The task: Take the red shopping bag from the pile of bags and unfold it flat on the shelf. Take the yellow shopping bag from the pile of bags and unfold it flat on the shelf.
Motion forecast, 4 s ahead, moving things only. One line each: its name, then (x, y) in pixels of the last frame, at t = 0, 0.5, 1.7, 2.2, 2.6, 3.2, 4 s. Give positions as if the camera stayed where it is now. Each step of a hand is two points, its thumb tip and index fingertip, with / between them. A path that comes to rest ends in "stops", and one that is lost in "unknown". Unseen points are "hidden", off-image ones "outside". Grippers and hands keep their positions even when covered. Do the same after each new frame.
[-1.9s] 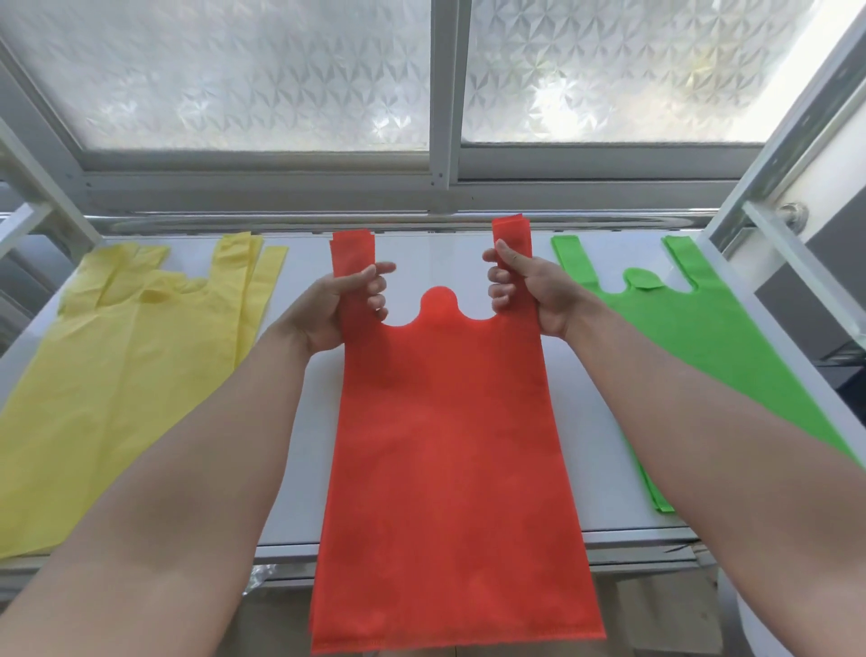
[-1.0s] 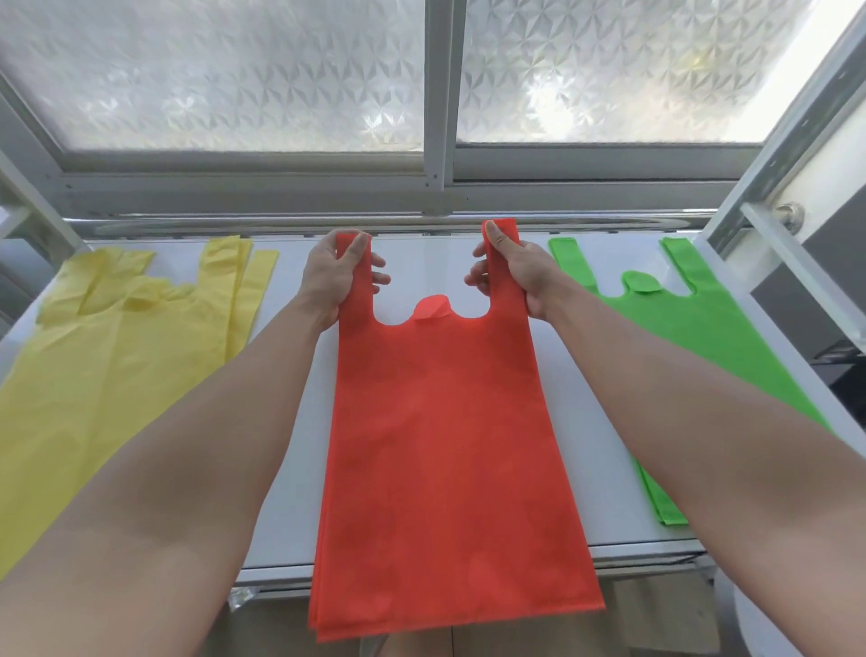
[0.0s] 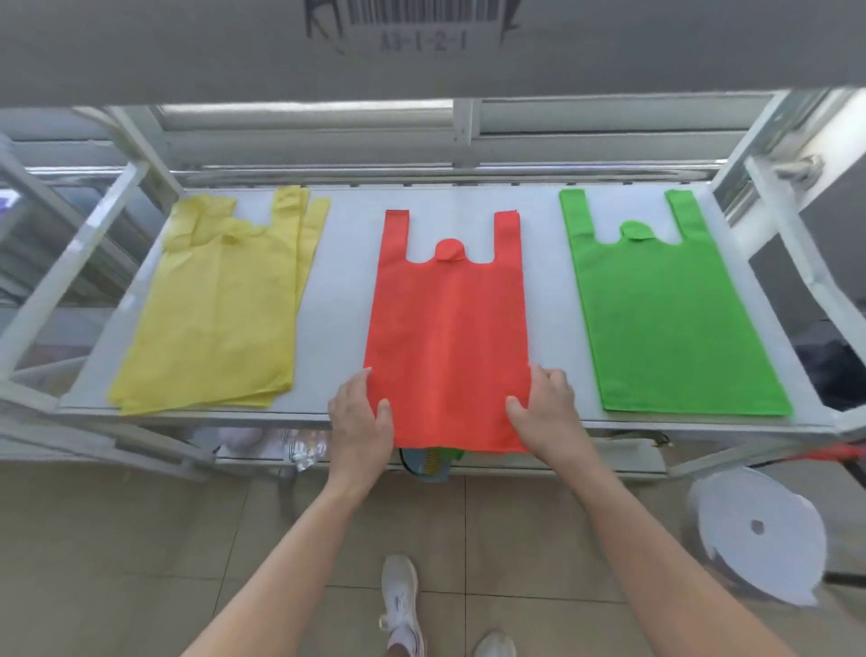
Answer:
red shopping bag stack: (448, 332) (447, 330) (450, 297) stops
yellow shopping bag stack: (216, 302) (216, 302) (216, 302) (216, 302) (216, 302) (219, 314) (209, 330)
left hand: (380, 402)/(365, 371) (400, 459)/(395, 384) (387, 393)/(392, 376) (253, 421)/(265, 379) (132, 374)/(112, 363) (162, 384)/(166, 381) (146, 424)/(165, 410)
right hand: (513, 399)/(531, 374) (489, 456)/(497, 373) (502, 399)/(512, 377) (426, 374)/(441, 347) (252, 361)/(305, 339) (278, 364)/(288, 360) (274, 396)/(286, 428)

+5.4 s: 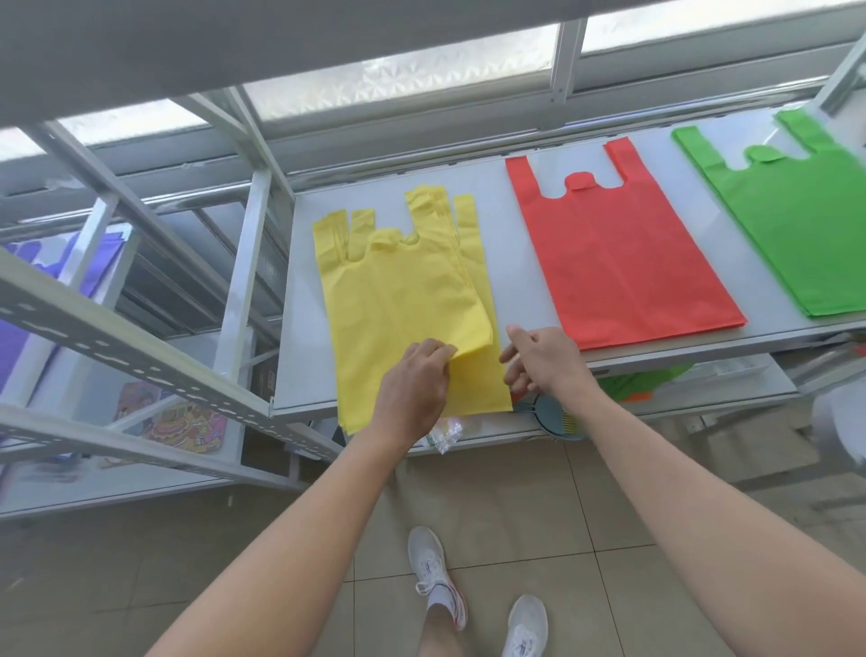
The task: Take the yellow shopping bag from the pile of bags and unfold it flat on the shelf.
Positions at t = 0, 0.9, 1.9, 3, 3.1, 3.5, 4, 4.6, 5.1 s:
yellow shopping bag stack: (406, 312) (402, 320) (423, 322) (431, 330) (431, 330) (426, 325) (422, 329) (416, 315) (401, 300)
left hand: (439, 363)/(449, 347) (345, 307)/(353, 318) (367, 229)/(366, 222) (362, 253)/(351, 244) (358, 249)/(353, 240) (364, 241)/(379, 229) (351, 220)/(352, 221) (338, 249)/(317, 237) (389, 413)/(376, 360)
right hand: (514, 323)/(507, 360) (468, 333)/(459, 328) (463, 236)/(475, 213) (459, 236)/(479, 214) (453, 235)/(482, 210) (456, 218)/(469, 205) (440, 218)/(432, 215) (454, 252)/(468, 226) (459, 395)/(448, 333)

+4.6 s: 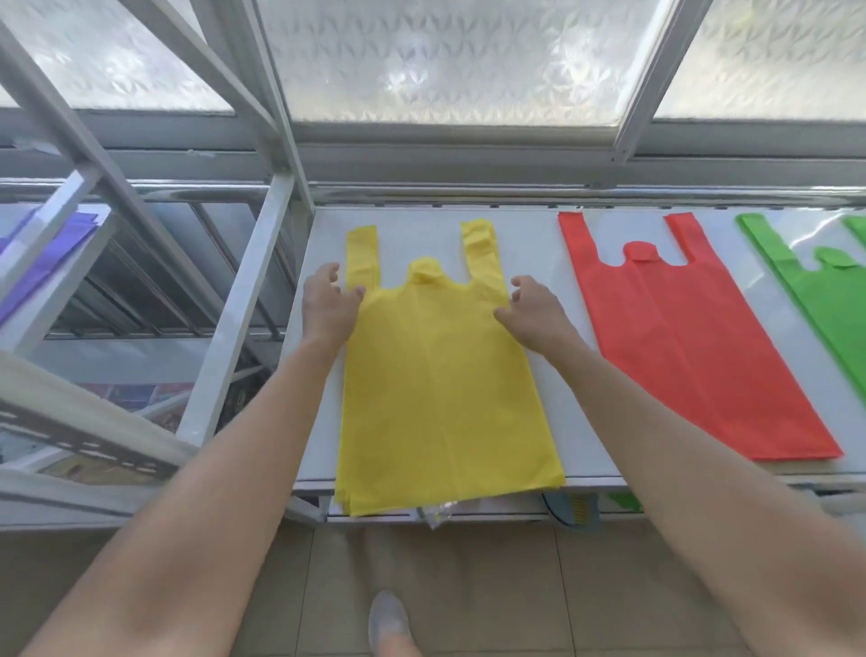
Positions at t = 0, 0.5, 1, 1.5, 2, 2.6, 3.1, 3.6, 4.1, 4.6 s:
yellow shopping bag stack: (437, 373) (436, 364) (435, 358) (436, 354) (435, 354) (433, 357) (436, 351) (435, 359) (439, 351) (441, 378)
left hand: (362, 284)/(338, 264) (403, 512)/(395, 437) (383, 468)/(381, 448) (342, 455)/(364, 433) (370, 486)/(364, 432) (373, 478)/(360, 479) (377, 462)/(378, 433) (375, 502)/(393, 444) (360, 442)/(364, 428) (329, 418)/(353, 439)
right hand: (500, 311)/(517, 282) (497, 499)/(489, 413) (495, 500)/(488, 433) (523, 444)/(497, 415) (500, 483)/(491, 430) (495, 486)/(486, 430) (531, 461)/(521, 442) (524, 499)/(523, 451) (541, 433)/(534, 423) (575, 472)/(552, 436)

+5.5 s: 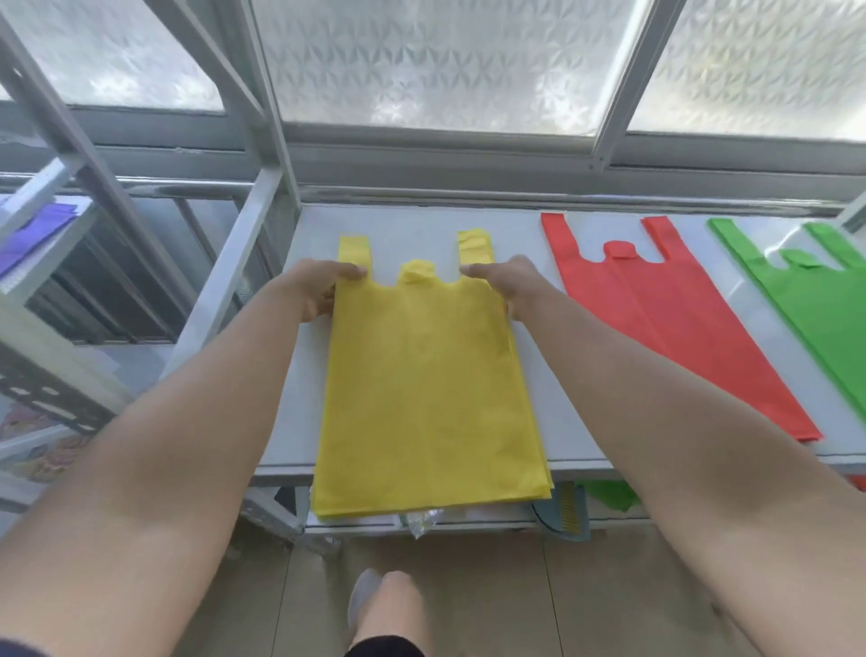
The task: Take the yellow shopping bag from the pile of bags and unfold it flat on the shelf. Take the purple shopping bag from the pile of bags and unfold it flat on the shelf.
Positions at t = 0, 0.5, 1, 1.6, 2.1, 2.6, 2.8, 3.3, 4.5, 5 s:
yellow shopping bag stack: (424, 371) (419, 368) (423, 358) (422, 360) (413, 346) (418, 320) (418, 321) (410, 308) (410, 308) hidden
left hand: (366, 272)/(361, 280) (364, 228)/(375, 239) (359, 191)/(370, 195) (386, 192)/(377, 216) (335, 352)/(330, 367) (337, 377)/(337, 392) (333, 387)/(328, 406) (283, 551)/(223, 425) outside outside
right hand: (456, 270)/(482, 276) (467, 253)/(447, 244) (463, 204)/(453, 200) (458, 198)/(459, 220) (510, 376)/(511, 366) (512, 387)/(507, 395) (514, 394)/(514, 402) (532, 455)/(529, 322) outside outside

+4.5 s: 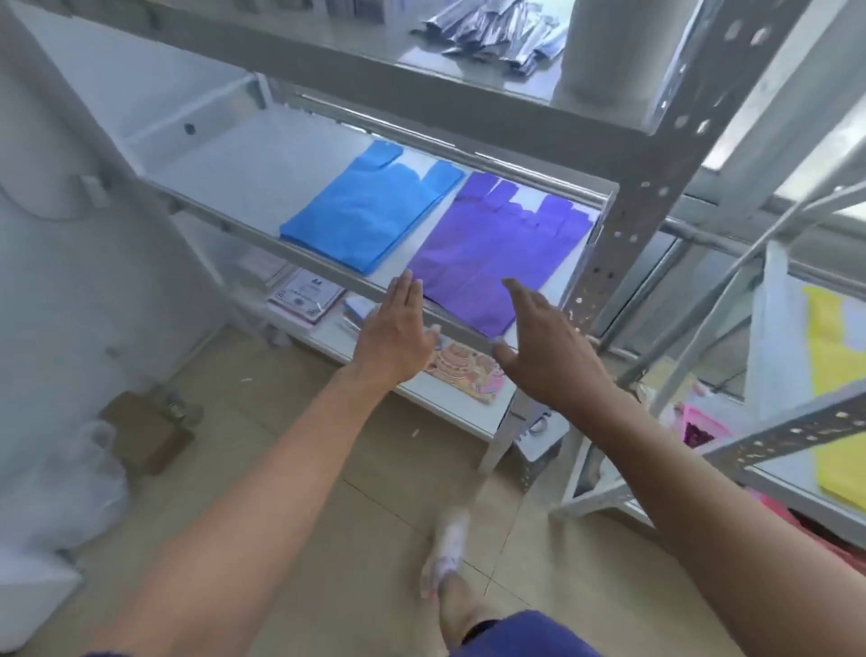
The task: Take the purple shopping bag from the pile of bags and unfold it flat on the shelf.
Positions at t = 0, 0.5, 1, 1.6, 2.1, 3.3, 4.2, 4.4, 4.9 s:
purple shopping bag stack: (494, 253) (494, 253) (486, 275) (481, 309) (483, 307) (477, 310) (474, 310) (475, 308) (465, 311)
left hand: (436, 325)/(412, 274) (439, 265)/(409, 234) (436, 277)/(424, 268) (471, 246)/(460, 228) (488, 230)/(498, 228) (472, 236)/(487, 238) (463, 230)/(478, 224) (458, 225)/(470, 214) (452, 228)/(456, 213)
right hand: (499, 340)/(511, 276) (496, 280)/(542, 281) (491, 300)/(508, 307) (539, 277)/(554, 281) (556, 253)/(553, 251) (522, 255)/(539, 254) (529, 258)/(537, 262) (536, 255)/(542, 253) (516, 274)/(528, 276)

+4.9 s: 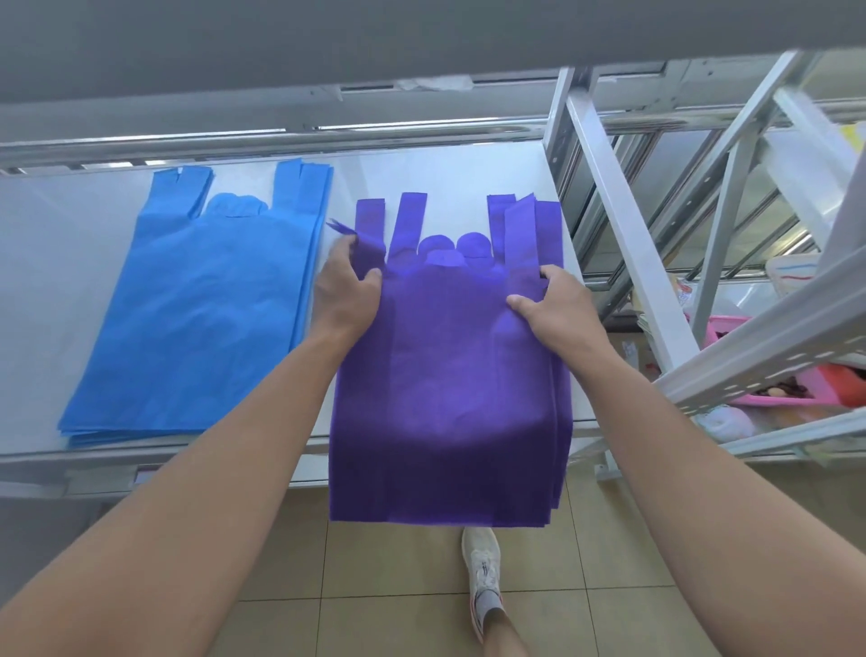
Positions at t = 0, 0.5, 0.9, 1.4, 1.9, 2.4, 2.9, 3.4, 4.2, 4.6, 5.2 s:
purple shopping bag stack: (449, 371) (445, 369) (448, 366) (446, 366) (457, 362) (462, 364) (461, 359) (467, 358) (466, 354) (453, 361) (451, 354)
left hand: (374, 272)/(365, 243) (364, 287)/(343, 254) (388, 277)/(349, 268) (371, 256)/(361, 244) (401, 272)/(362, 257) (438, 276)/(439, 267) (413, 253)/(389, 235) (422, 255)/(413, 228) (403, 230)/(382, 198) (362, 255)/(343, 202) (354, 245)/(344, 191)
right hand: (512, 294)/(526, 286) (499, 251)/(507, 268) (499, 253)/(514, 263) (512, 248)/(518, 231) (544, 255)/(550, 249) (551, 260)/(554, 256) (543, 259)/(576, 244) (546, 266)/(558, 260) (547, 246)/(563, 209) (520, 258)/(519, 212) (527, 262)/(524, 210)

